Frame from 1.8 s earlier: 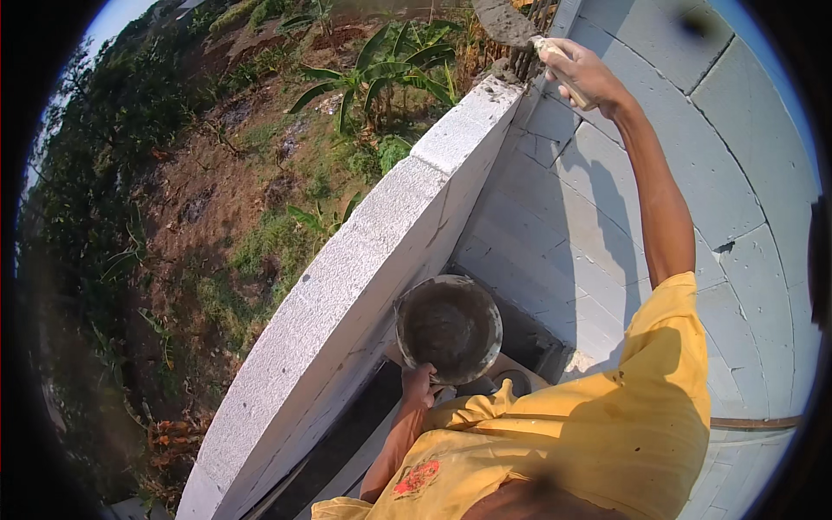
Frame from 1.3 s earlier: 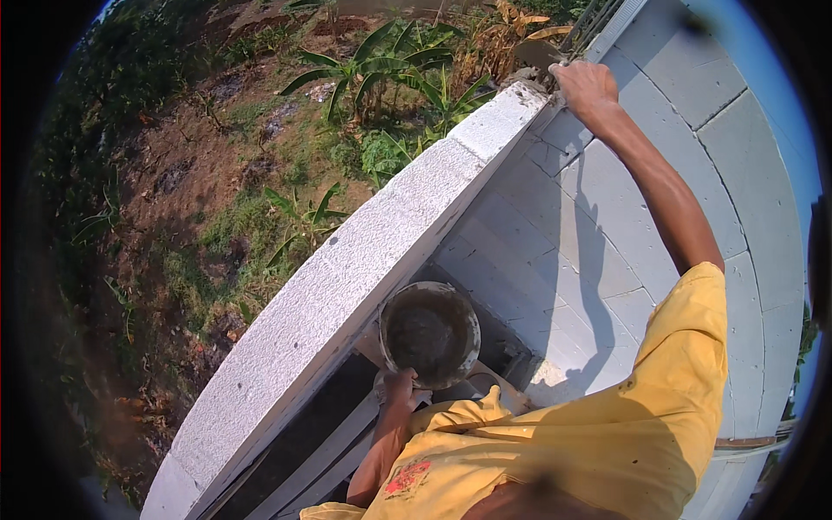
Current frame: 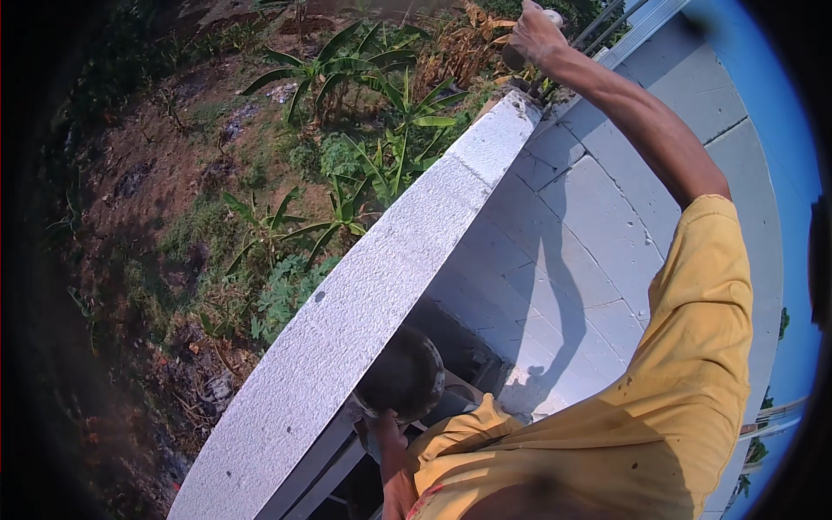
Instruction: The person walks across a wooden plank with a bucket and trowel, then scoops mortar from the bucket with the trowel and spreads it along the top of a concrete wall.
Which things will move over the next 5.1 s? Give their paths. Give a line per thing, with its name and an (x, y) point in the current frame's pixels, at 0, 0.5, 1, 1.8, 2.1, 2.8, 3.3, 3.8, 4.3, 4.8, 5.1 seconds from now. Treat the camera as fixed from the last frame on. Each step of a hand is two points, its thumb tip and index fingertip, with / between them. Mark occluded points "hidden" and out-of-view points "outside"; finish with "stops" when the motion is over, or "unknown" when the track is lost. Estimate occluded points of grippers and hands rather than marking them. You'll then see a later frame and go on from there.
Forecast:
mortar bucket: (400, 374) (410, 368) (436, 338) (460, 369) (464, 347) (450, 327) (421, 333) (451, 340) (470, 323) (476, 341) (481, 358)
wooden-handled trowel: (530, 36) (620, 126) (489, 347) (460, 401) (487, 390) (630, 181) (558, 88) (628, 118) (517, 354) (520, 346) (489, 385)
left hand: (395, 411)/(382, 404) (395, 409)/(378, 388) (399, 379)/(394, 377) (423, 399)/(421, 404) (430, 384)/(432, 387) (427, 368)/(424, 361) (405, 377)/(397, 369) (425, 381)/(418, 375) (437, 364)/(437, 364) (441, 380)/(437, 348) (442, 393)/(440, 350)
right hand: (530, 48)/(530, 45) (662, 178)/(650, 147) (509, 378)/(503, 356) (476, 425)/(471, 401) (504, 417)/(499, 391) (658, 221)/(636, 193) (570, 84)/(559, 88) (645, 138)/(623, 127) (537, 389)/(536, 363) (538, 381)/(534, 358) (504, 407)/(503, 384)

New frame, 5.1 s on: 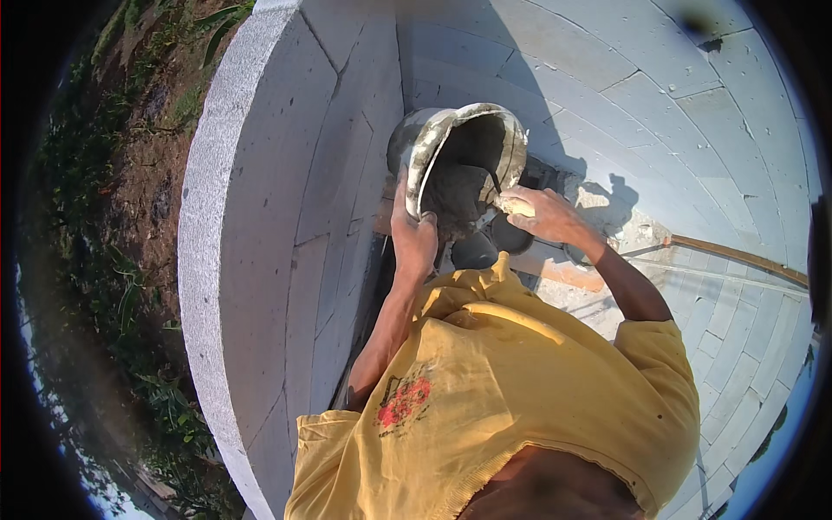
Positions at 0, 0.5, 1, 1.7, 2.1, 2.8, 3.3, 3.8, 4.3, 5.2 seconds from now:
mortar bucket: (458, 166) (460, 153) (437, 135) (413, 144) (429, 136) (423, 158) (421, 173) (435, 169) (460, 192) (418, 198)
wooden-handled trowel: (491, 195) (487, 198) (500, 55) outside hidden hidden outside hidden outside hidden
left hand: (426, 219)/(406, 173) (430, 210)/(430, 203) (426, 186)/(425, 181) (413, 192)/(411, 189) (424, 189)/(422, 190) (419, 211)/(417, 211) (417, 225)/(413, 221) (431, 225)/(424, 215) (449, 234)/(438, 227) (426, 235)/(421, 233)
right hand: (517, 218)/(510, 191) (510, 226)/(508, 201) (542, 82)/(529, 62) outside unknown

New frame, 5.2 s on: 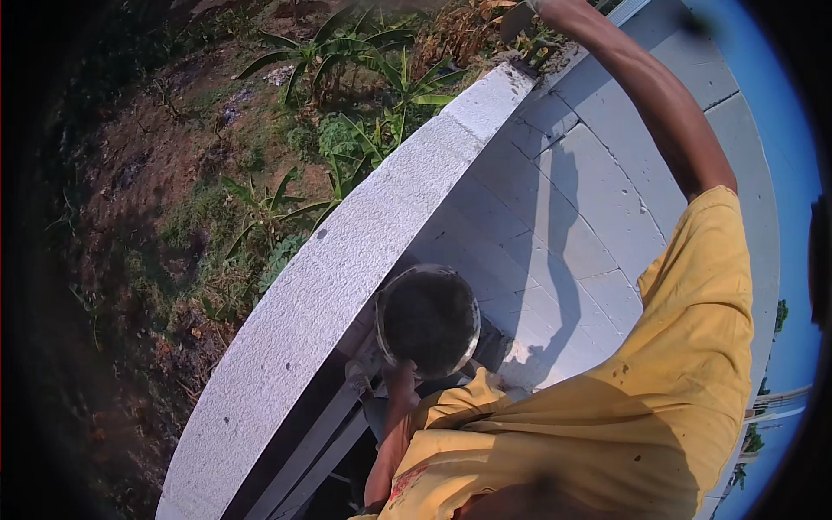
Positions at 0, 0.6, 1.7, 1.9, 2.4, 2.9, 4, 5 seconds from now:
mortar bucket: (428, 321) (457, 288) (493, 318) (498, 323) (487, 295) (474, 289) (459, 295) (497, 275)
wooden-handled trowel: (525, 13) (546, 307) (491, 351) (481, 356) (511, 343) (621, 226) (605, 68) (551, 269)
left hand: (422, 355)/(416, 350) (417, 326)/(415, 328) (444, 355)/(445, 307) (452, 358)/(454, 310) (452, 338)/(453, 331) (448, 329)/(449, 327) (434, 336)/(431, 332) (459, 315)/(455, 303)
right hand: (631, 70)/(618, 55) (560, 356)/(565, 324) (507, 369)/(515, 341) (496, 379)/(495, 360) (525, 371)/(518, 358) (634, 258)/(621, 257) (627, 77)/(610, 77) (560, 314)/(558, 296)

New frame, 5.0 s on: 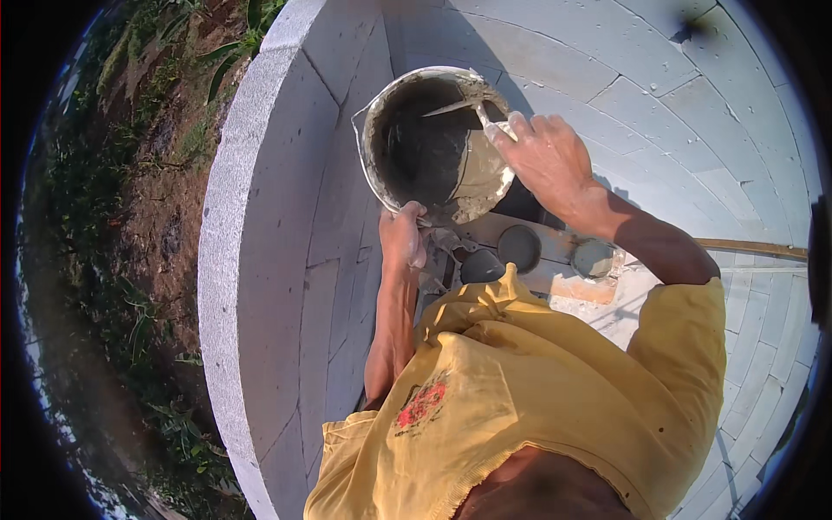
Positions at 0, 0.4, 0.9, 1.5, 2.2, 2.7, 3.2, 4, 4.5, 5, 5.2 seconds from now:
mortar bucket: (438, 146) (428, 149) (428, 144) (465, 165) (426, 158) (420, 170) (423, 177) (437, 128) (445, 130) (465, 147) (474, 150)
wooden-handled trowel: (476, 108) (464, 135) (498, 124) (495, 203) (480, 180) outside outside (488, 111) (502, 92) (498, 180) (490, 194)
left hand: (419, 206)/(412, 196) (410, 209)/(411, 206) (409, 208)/(399, 191) (444, 227)/(411, 178) (420, 214)/(422, 213) (419, 220)/(418, 214) (421, 224)/(420, 224) (418, 188)/(419, 184) (424, 195)/(395, 156) (432, 211)/(401, 157) (440, 217)/(412, 165)
right hand: (521, 151)/(505, 132) (515, 164)/(499, 151) (547, 160)/(525, 140) (524, 225)/(515, 200) (514, 206)/(502, 180) outside outside (553, 141)/(522, 118) (552, 147)/(524, 113) (530, 201)/(517, 171) (523, 219)/(511, 191)

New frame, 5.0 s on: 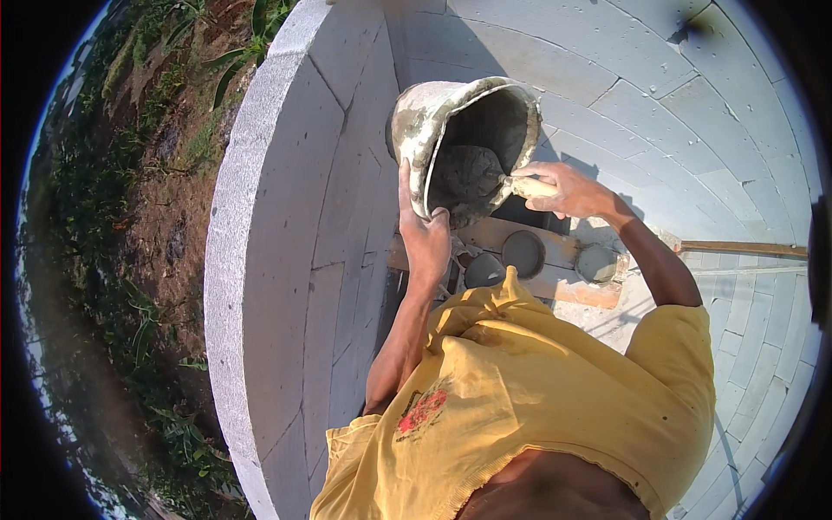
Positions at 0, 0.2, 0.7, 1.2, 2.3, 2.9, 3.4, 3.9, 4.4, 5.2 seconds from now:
mortar bucket: (468, 148) (477, 151) (429, 159) (427, 166) (449, 112) (428, 109) (427, 113) (427, 106) (429, 92) (458, 132)
wooden-handled trowel: (501, 181) (493, 194) (499, 155) outside (489, 80) (464, 137) (483, 134) (474, 101) (483, 69) (480, 177)
left hand: (436, 211)/(405, 158) (444, 218)/(416, 167) (426, 208)/(427, 207) (424, 217)/(422, 212) (421, 173)/(419, 161) (408, 175)/(394, 153) (409, 178)/(400, 162) (416, 171)/(385, 143) (418, 169)/(373, 128) (436, 193)/(421, 170)
right hand: (533, 201)/(520, 172) (526, 219)/(514, 192) (538, 183)/(522, 157) outside (553, 129)/(521, 109) (518, 164)/(492, 149) (536, 157)/(508, 140) (535, 147)/(503, 124) (529, 113)/(504, 80) (511, 191)/(499, 175)

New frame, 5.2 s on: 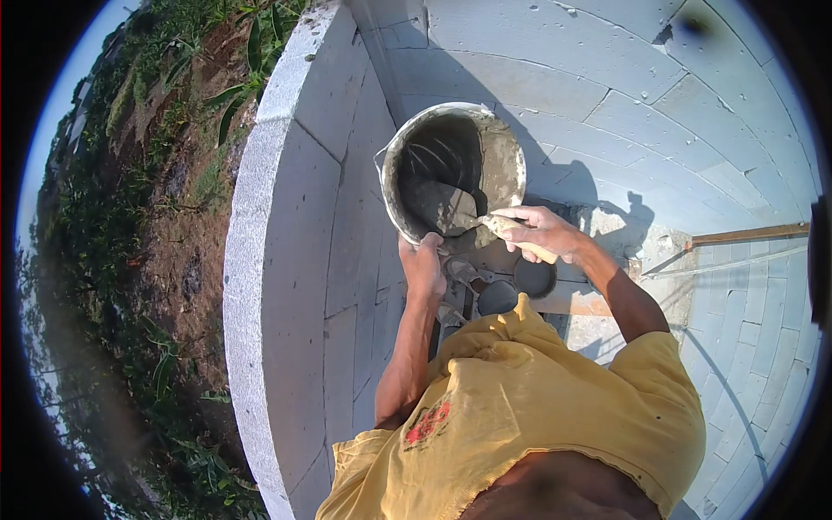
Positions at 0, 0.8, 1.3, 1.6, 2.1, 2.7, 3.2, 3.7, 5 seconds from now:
mortar bucket: (452, 175) (452, 220) (442, 220) (471, 228) (467, 228) (465, 231) (466, 226) (478, 204) (450, 198)
wooden-handled trowel: (477, 221) outside outside outside outside outside outside outside (516, 195)
left hand: (436, 239)/(421, 216) (451, 267)/(451, 266) (447, 268)/(445, 265) (470, 280)/(463, 273) (455, 273)/(457, 270) (452, 279)/(452, 275) (462, 271)/(463, 268) (471, 255)/(471, 252) (422, 247)/(426, 250)
right hand: (508, 234)/(496, 216) outside outside outside outside outside outside outside (547, 253)/(533, 217)

